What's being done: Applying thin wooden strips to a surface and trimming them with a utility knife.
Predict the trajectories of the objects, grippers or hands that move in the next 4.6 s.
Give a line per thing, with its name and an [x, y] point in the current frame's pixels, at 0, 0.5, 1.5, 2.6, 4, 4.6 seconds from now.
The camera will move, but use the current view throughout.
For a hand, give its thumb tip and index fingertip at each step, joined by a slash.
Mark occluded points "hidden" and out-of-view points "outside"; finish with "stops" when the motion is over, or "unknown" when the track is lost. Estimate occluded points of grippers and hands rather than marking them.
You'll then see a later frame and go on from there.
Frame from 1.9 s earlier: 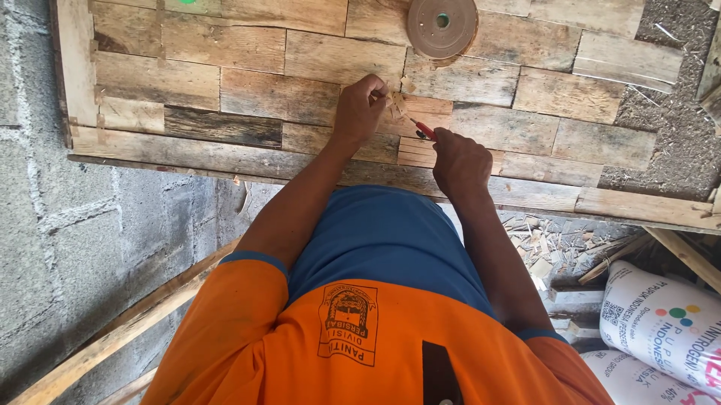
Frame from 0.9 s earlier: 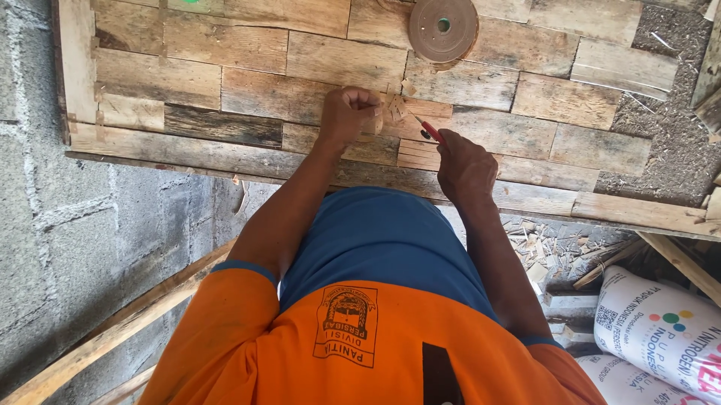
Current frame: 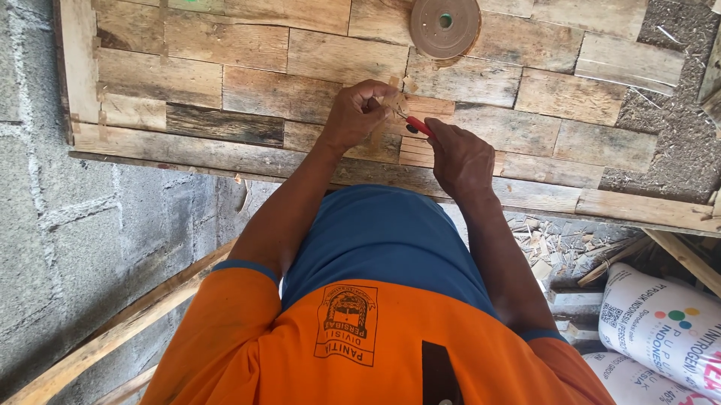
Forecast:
left hand: [389, 109]/[394, 94] [392, 113]/[402, 95] [393, 108]/[405, 74] [388, 105]/[388, 86] [391, 115]/[400, 97] [392, 105]/[394, 87]
right hand: [429, 137]/[429, 119] [427, 135]/[427, 119] [434, 142]/[436, 140] [438, 143]/[439, 125] [426, 138]/[426, 122] [435, 142]/[439, 141]

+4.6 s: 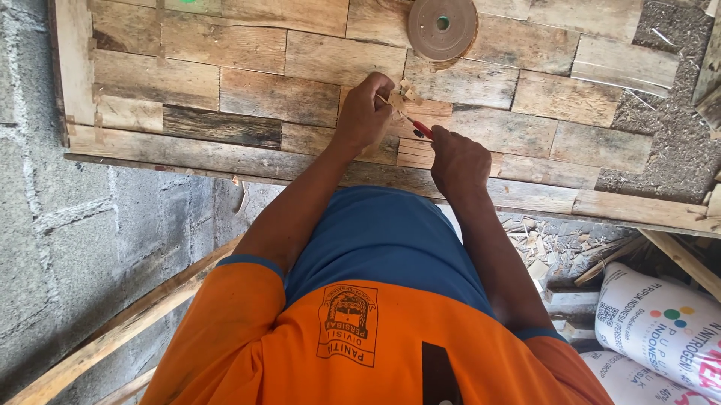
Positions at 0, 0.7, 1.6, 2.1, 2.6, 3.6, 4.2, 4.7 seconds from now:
left hand: [391, 106]/[393, 88] [393, 106]/[389, 94] [382, 93]/[380, 91] [384, 103]/[384, 94] [390, 109]/[398, 89] [392, 113]/[399, 92] [388, 104]/[392, 82] [386, 94]/[386, 88]
right hand: [435, 143]/[438, 142] [439, 146]/[441, 140] [436, 137]/[437, 118] [432, 137]/[433, 119] [429, 137]/[428, 120] [427, 135]/[426, 117] [429, 141]/[427, 132] [440, 147]/[440, 134]

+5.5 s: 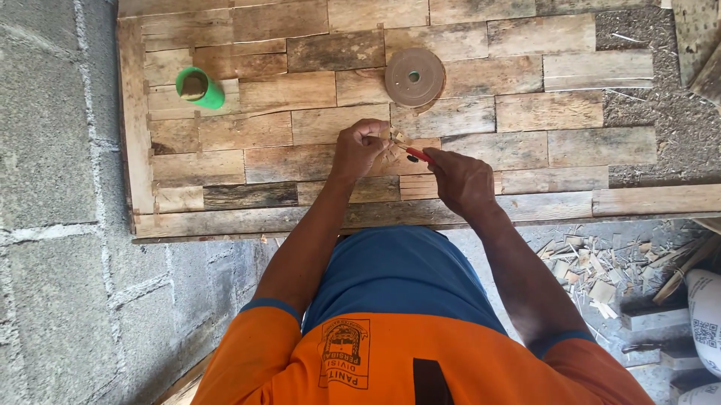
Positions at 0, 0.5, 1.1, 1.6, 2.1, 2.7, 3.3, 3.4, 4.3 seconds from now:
left hand: [386, 140]/[387, 126] [388, 138]/[389, 128] [390, 144]/[391, 132] [387, 147]/[393, 132] [387, 147]/[391, 133] [386, 151]/[392, 132] [384, 144]/[377, 135] [384, 145]/[377, 139] [382, 147]/[383, 134]

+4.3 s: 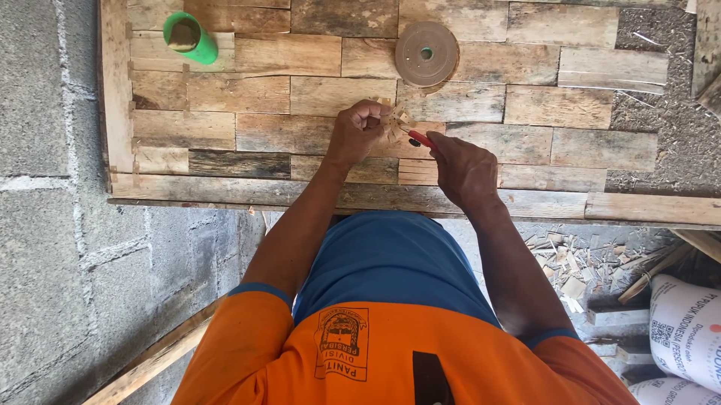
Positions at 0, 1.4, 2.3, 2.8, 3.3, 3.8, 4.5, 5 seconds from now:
right hand: [433, 150]/[431, 134] [424, 153]/[419, 141] [439, 160]/[441, 157] [439, 155]/[439, 137] [430, 153]/[426, 135] [428, 151]/[426, 137] [426, 153]/[422, 139] [434, 158]/[434, 152]

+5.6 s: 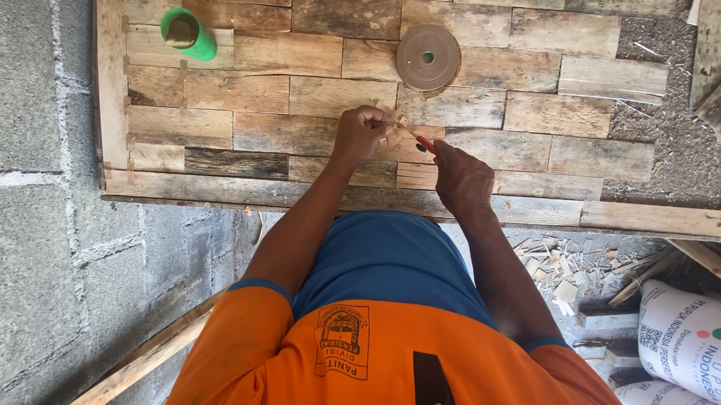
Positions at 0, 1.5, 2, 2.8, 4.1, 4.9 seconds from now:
red utility knife: [428, 146] [414, 147] [413, 147] [422, 145] [483, 138] [504, 114]
left hand: [390, 126]/[387, 121] [388, 134]/[397, 118] [388, 136]/[400, 117] [384, 135]/[395, 117] [357, 142]/[351, 125] [297, 245]/[289, 244]
right hand: [437, 159]/[437, 145] [425, 158]/[423, 141] [423, 159]/[421, 143] [431, 159]/[432, 153] [479, 151]/[484, 150] [504, 131]/[515, 128]

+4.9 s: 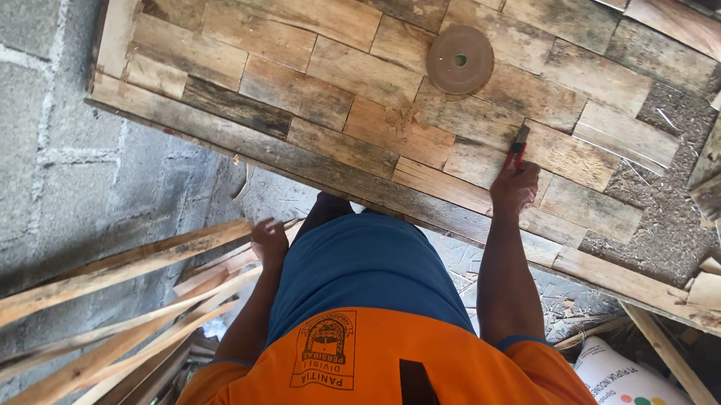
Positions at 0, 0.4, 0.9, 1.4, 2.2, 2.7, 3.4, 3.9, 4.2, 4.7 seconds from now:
red utility knife: [517, 151] [510, 165] [493, 148] stops
green plastic cup: outside outside outside outside outside [297, 16] [315, 41] [310, 36] stops
small piece of brown tape: hidden hidden hidden hidden hidden hidden hidden hidden [407, 123] [324, 119]
left hand: [281, 223]/[273, 220] [246, 120]/[238, 114] outside outside outside [311, 47]/outside [321, 73]/[326, 7] [303, 114]/[282, 81] [263, 161]/[253, 147] [314, 134]/[307, 108]
right hand: [512, 166]/[522, 166] [510, 177]/[524, 174] [460, 194]/[471, 188] [446, 185]/[453, 176] [440, 176]/[445, 166] [410, 136]/[413, 132] [401, 128]/[409, 124] [402, 127]/[407, 126] [411, 126]/[416, 125] [341, 121]/[342, 119]

